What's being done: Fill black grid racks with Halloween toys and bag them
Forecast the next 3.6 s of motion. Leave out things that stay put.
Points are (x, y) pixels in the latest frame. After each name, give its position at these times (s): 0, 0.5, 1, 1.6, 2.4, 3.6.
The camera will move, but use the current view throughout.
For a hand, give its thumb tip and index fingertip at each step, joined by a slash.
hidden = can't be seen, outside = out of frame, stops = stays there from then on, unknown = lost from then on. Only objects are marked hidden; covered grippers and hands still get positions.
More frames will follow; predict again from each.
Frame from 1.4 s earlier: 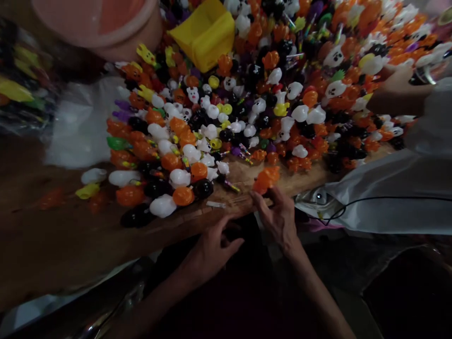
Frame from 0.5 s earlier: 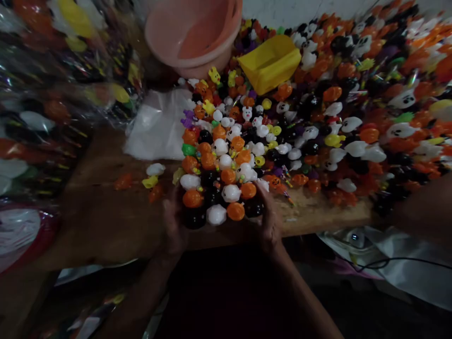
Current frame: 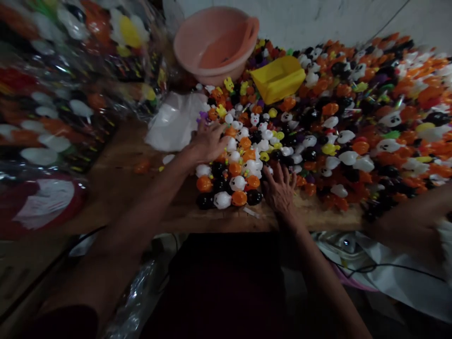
clear plastic bag: (175, 121) (175, 121) (175, 121) (187, 117) (183, 118) (195, 98)
left hand: (230, 138)/(233, 129) (210, 117)/(209, 110) (189, 128)/(184, 125) (193, 102)/(189, 103) (195, 103)/(195, 107) (207, 81)/(200, 69)
right hand: (264, 184)/(264, 169) (286, 181)/(284, 171) (282, 185)/(276, 175) (293, 179)/(287, 168) (293, 169)/(286, 159) (218, 88)/(217, 97)

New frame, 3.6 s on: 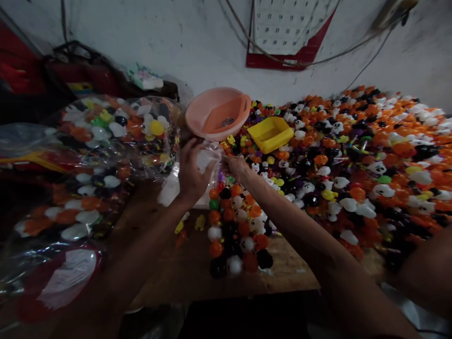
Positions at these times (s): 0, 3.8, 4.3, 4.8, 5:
clear plastic bag: (201, 168) (197, 187) stops
left hand: (210, 157)/(205, 148) (173, 211)/(153, 198) (163, 207)/(144, 180) (242, 243)/(242, 225) (249, 247)/(249, 224)
right hand: (219, 153)/(219, 160) (253, 230)/(253, 231) (251, 234)/(251, 237) (251, 234)/(249, 237) (252, 235)/(248, 233)

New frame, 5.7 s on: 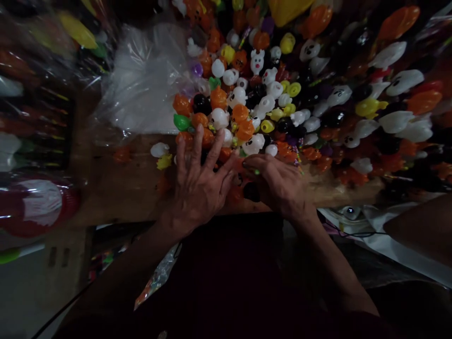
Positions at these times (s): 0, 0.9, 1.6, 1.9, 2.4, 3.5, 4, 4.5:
purple and white stick toy: hidden hidden hidden (226, 168) (266, 128) (309, 152) stops
white ghost stick toy: hidden hidden hidden hidden hidden (210, 155) (209, 153) (327, 54)
left hand: (230, 175)/(241, 150) (206, 176)/(208, 159) (218, 174)/(215, 152) (213, 171)/(212, 149) (220, 175)/(215, 148) (215, 174)/(211, 142) (213, 176)/(208, 141) (213, 173)/(207, 151)
right hand: (249, 169)/(242, 162) (213, 171)/(212, 171) (219, 178)/(208, 172) (236, 177)/(223, 171) (332, 103)/(324, 93) (202, 158)/(198, 159) (209, 143)/(205, 144) (314, 47)/(295, 47)

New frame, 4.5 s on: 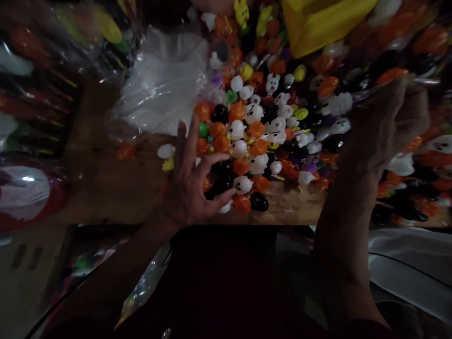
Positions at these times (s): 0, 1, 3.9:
white ghost stick toy: (340, 104) (301, 168) hidden
left hand: (222, 187)/(221, 166) (197, 185)/(201, 165) unknown
right hand: (333, 98)/(313, 91) (328, 147)/(321, 152) unknown

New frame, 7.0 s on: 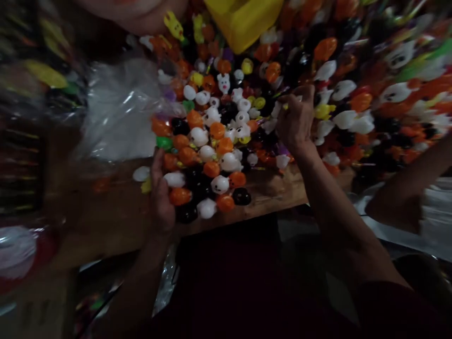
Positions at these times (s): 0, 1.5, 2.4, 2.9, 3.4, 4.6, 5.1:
white ghost stick toy: (272, 121) (257, 128) (249, 153) stops
right hand: (281, 109)/(276, 102) (263, 137)/(260, 142) (243, 179)/(243, 170) (243, 174)/(247, 160) (249, 182)/(235, 172) (247, 153)/(239, 147) (245, 175)/(241, 146)

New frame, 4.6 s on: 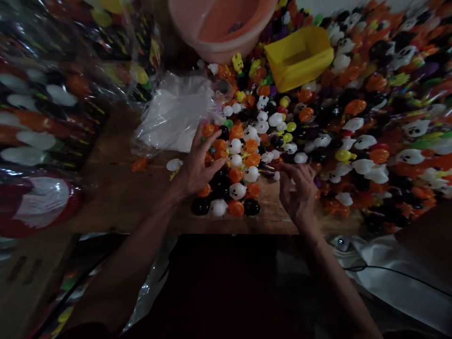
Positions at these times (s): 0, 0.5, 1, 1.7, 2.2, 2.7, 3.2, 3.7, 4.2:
clear plastic bag: (178, 115) (178, 115) (178, 115) (181, 102) (249, 93) (243, 98) (239, 101) (251, 128) (257, 121)
left hand: (225, 160)/(221, 131) (178, 164)/(190, 144) (187, 165)/(194, 150) (149, 95)/(155, 98) (186, 82)/(183, 70) (204, 91)/(198, 96) (210, 121)/(208, 135) (223, 148)/(219, 157) (220, 139)/(215, 135)
right hand: (277, 172)/(270, 165) (271, 189)/(273, 164) (275, 175)/(280, 153) (203, 78)/(200, 78) (308, 114)/(304, 113) (281, 103)/(277, 119) (265, 133)/(268, 141) (282, 163)/(277, 163) (285, 167)/(284, 174)

